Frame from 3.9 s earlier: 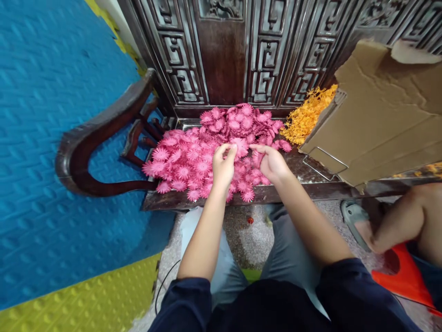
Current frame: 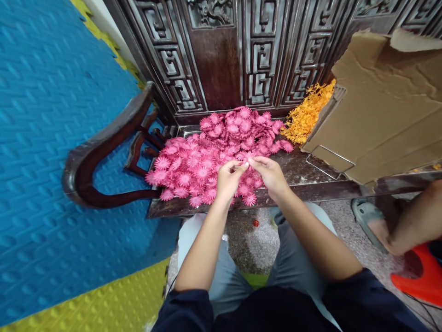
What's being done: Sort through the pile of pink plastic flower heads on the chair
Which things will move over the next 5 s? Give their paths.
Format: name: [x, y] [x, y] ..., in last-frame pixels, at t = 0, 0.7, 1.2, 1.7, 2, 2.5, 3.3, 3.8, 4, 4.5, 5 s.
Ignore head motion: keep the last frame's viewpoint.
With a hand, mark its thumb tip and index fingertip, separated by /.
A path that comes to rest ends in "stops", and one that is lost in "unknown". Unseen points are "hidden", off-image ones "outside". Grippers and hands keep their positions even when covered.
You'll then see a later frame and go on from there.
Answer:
stack of pink plastic flower heads: [246, 160] [248, 167] [263, 155] [258, 156] [249, 164] [247, 164] [247, 162] [248, 162] [248, 162] [250, 163] [244, 167]
left hand: [250, 164]/[245, 168] [256, 171]/[242, 175] [218, 152]/[219, 165] [224, 150]/[223, 150] [249, 161]/[247, 161] [248, 162]/[242, 170] [244, 163]/[241, 163] [248, 163]/[242, 169] [244, 161]/[242, 165] [247, 163]/[245, 165] [243, 162]/[244, 169]
right hand: [248, 161]/[249, 160] [248, 170]/[249, 172] [272, 153]/[276, 157] [262, 156]/[267, 159] [251, 162]/[254, 167] [248, 161]/[250, 168] [250, 161]/[255, 166] [249, 163]/[253, 166] [249, 163]/[253, 167] [251, 162]/[254, 163] [245, 167]/[248, 170]

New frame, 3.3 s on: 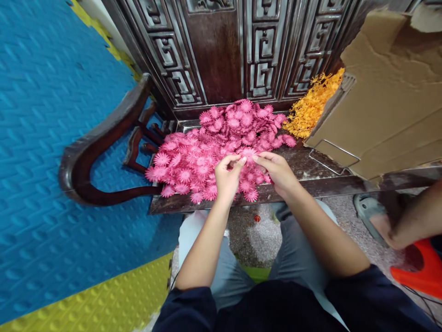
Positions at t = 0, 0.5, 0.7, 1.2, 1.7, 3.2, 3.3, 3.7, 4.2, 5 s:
stack of pink plastic flower heads: [249, 158] [250, 158] [249, 157] [251, 159] [245, 163] [260, 159] [258, 160] [268, 166] [263, 169] [251, 162]
pink plastic flower head: hidden hidden hidden hidden hidden [207, 159] [219, 157] [221, 156] hidden hidden
left hand: [245, 159]/[242, 159] [250, 159]/[243, 165] [245, 157]/[243, 161] [248, 159]/[246, 160] [244, 158]/[245, 165] [209, 151]/[216, 153] [218, 153]/[223, 153] [222, 154]/[221, 157] [268, 174]/[266, 175] [246, 164]/[248, 165]
right hand: [251, 157]/[256, 162] [251, 159]/[254, 162] [250, 159]/[254, 163] [252, 157]/[255, 158] [247, 163]/[249, 166] [259, 157]/[263, 163] [258, 158]/[263, 163] [264, 153]/[266, 159] [259, 156]/[258, 162] [255, 161]/[257, 155]

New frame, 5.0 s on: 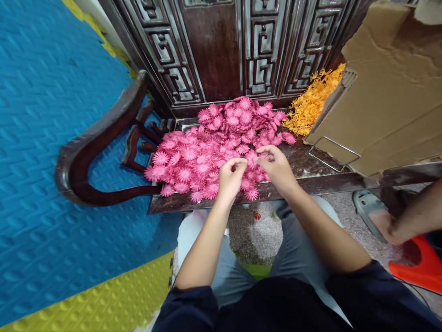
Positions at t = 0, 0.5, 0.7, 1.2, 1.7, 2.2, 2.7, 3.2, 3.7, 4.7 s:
stack of pink plastic flower heads: [251, 160] [250, 161] [249, 162] [249, 164] [250, 162] [250, 161] [261, 158] [252, 160] [248, 163] [249, 161]
pink plastic flower head: hidden hidden hidden hidden hidden hidden [236, 159] [228, 165] hidden hidden
left hand: [246, 162]/[249, 163] [250, 159]/[251, 161] [250, 160]/[250, 161] [246, 161]/[244, 164] [243, 163]/[245, 165] [250, 157]/[247, 168] [243, 155]/[241, 167] [231, 158]/[233, 165] [243, 161]/[246, 163] [245, 159]/[242, 165]
right hand: [255, 159]/[257, 153] [250, 161]/[252, 159] [250, 161]/[252, 159] [250, 162]/[251, 162] [253, 161]/[256, 161] [254, 163]/[254, 164] [264, 153]/[264, 156] [256, 159]/[257, 161] [251, 156]/[255, 156] [254, 159]/[255, 156]

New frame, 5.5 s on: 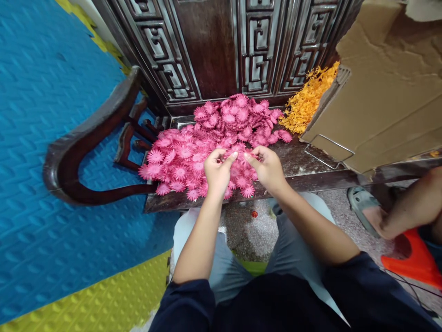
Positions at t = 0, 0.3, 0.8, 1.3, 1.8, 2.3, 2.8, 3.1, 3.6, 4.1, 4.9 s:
left hand: [237, 153]/[230, 158] [236, 151]/[226, 154] [235, 147]/[226, 151] [237, 146]/[228, 151] [243, 155]/[238, 155] [242, 158]/[239, 156] [241, 157]/[240, 152] [241, 160]/[241, 155] [239, 159]/[240, 158] [239, 158]/[238, 164] [234, 153]/[236, 159]
right hand: [247, 155]/[252, 162] [244, 155]/[250, 162] [245, 159]/[245, 164] [245, 158]/[247, 164] [250, 154]/[254, 158] [246, 157]/[248, 165] [246, 158]/[246, 159] [244, 160]/[245, 161] [243, 160]/[244, 160] [244, 158]/[244, 160] [252, 147]/[253, 154]

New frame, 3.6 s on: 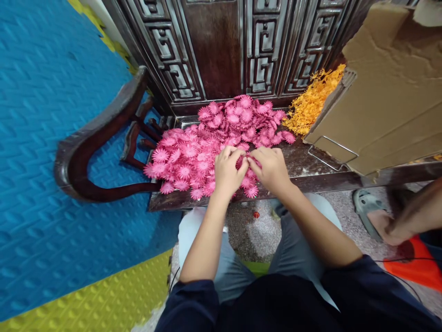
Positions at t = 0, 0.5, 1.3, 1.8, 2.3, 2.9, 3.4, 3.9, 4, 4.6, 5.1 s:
stack of pink plastic flower heads: [246, 161] [247, 161] [252, 156] [249, 154] [247, 154] [239, 155] [245, 154] [249, 154] [250, 153] [281, 141] [271, 137]
pink plastic flower head: hidden hidden hidden hidden hidden hidden hidden hidden hidden [240, 142] [263, 157]
left hand: [245, 159]/[246, 157] [245, 158]/[244, 163] [240, 153]/[242, 158] [248, 156]/[245, 161] [245, 154]/[245, 157] [238, 148]/[232, 161] [245, 146]/[239, 158] [249, 142]/[246, 150] [250, 140]/[247, 150] [245, 134]/[245, 143] [277, 162]/[279, 164]
right hand: [249, 159]/[249, 160] [249, 158]/[249, 160] [258, 147]/[259, 154] [251, 153]/[254, 157] [251, 153]/[251, 159] [243, 157]/[248, 168] [248, 158]/[254, 170] [254, 158]/[260, 171] [254, 156]/[261, 169] [280, 136]/[276, 150] [271, 134]/[272, 143]

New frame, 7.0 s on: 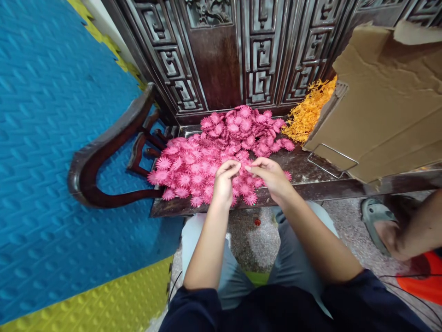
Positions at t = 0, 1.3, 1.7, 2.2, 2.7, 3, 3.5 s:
stack of pink plastic flower heads: [243, 166] [241, 163] [238, 164] [243, 162] [247, 158] [246, 159] [251, 163]
left hand: [240, 165]/[238, 166] [229, 165]/[228, 167] [231, 163]/[229, 165] [239, 164]/[237, 165] [245, 162]/[242, 165] [244, 164]/[241, 167] [251, 167]/[249, 169]
right hand: [245, 167]/[250, 168] [247, 164]/[252, 163] [245, 165]/[246, 162] [244, 165]/[246, 166] [251, 163]/[254, 162] [251, 162]/[253, 162] [255, 160]/[255, 163]

